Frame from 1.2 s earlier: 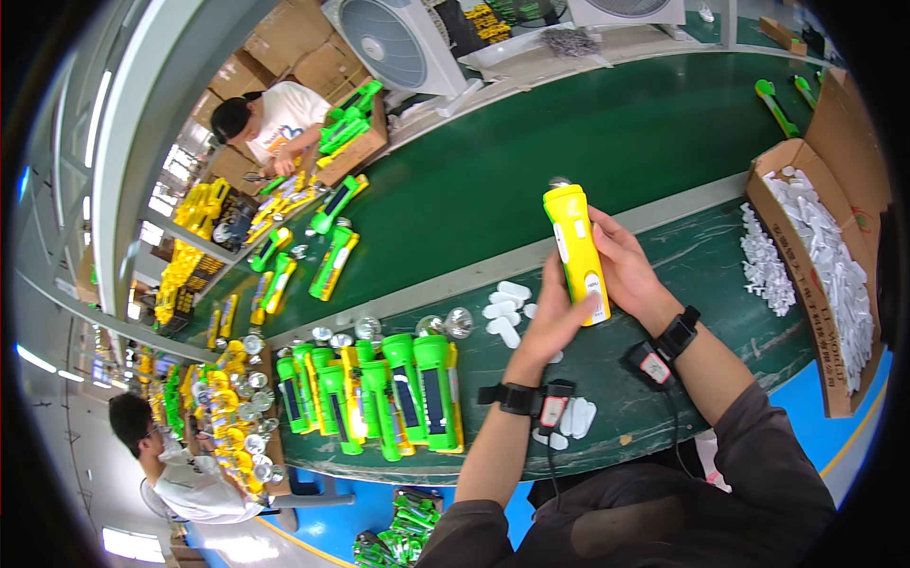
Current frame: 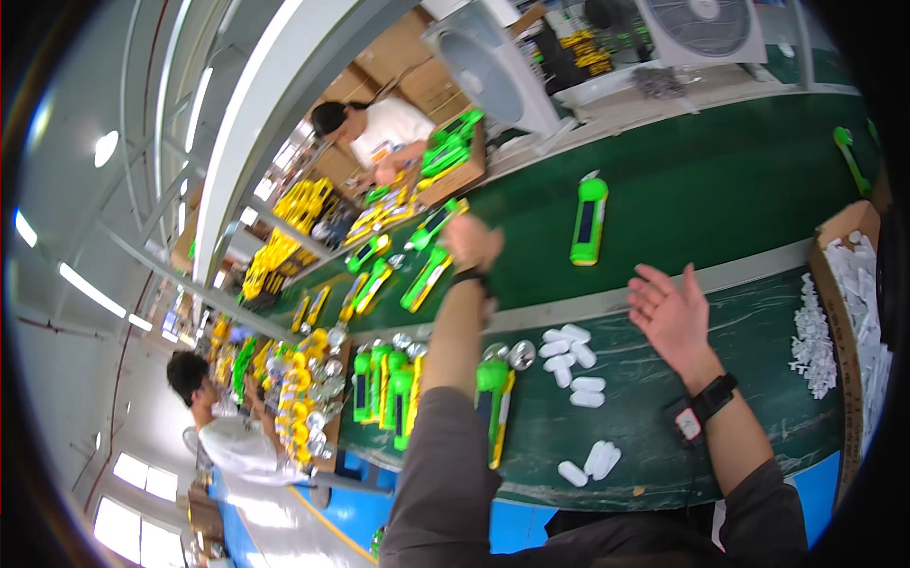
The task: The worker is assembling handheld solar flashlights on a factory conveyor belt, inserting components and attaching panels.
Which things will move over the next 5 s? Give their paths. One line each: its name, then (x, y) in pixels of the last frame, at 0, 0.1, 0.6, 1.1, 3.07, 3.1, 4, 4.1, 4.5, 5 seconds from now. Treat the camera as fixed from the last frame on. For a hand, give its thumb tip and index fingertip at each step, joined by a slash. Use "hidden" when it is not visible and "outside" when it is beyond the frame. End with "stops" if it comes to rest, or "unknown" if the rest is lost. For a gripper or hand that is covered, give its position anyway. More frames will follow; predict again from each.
open green and yellow flashlight housing: (427, 280) (427, 280) (422, 277) (467, 283) (563, 314) (564, 312) (564, 310) (562, 309) (555, 322) (545, 313)
left hand: (501, 238)/(467, 224) (452, 272)/(421, 250) (428, 298)/(412, 285) (514, 245)/(515, 247) (561, 305)/(571, 282) (561, 305)/(570, 282) (561, 304)/(569, 281) (561, 303)/(568, 280) (590, 309)/(580, 289) (570, 295)/(570, 276)
right hand: (691, 264)/(641, 269) (678, 266)/(631, 274) (668, 272)/(625, 283) (664, 262)/(621, 272) (612, 321)/(609, 296) (612, 320)/(609, 295) (611, 319)/(607, 294) (611, 319)/(607, 298) (604, 335)/(600, 316) (616, 476)/(608, 470)

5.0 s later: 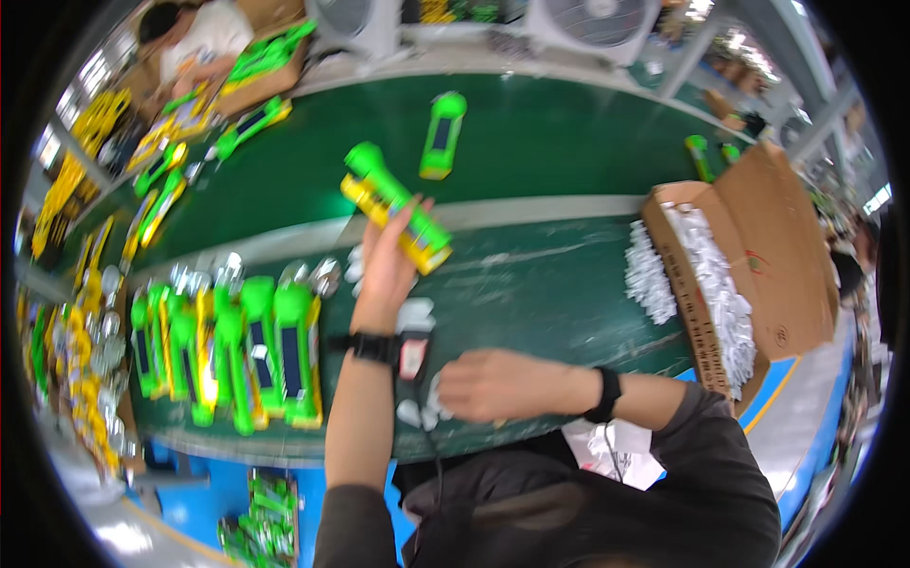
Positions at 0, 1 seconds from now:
left hand: (405, 207)/(402, 193) (418, 222)/(411, 207)
right hand: (473, 408)/(464, 402) (476, 374)/(478, 358)

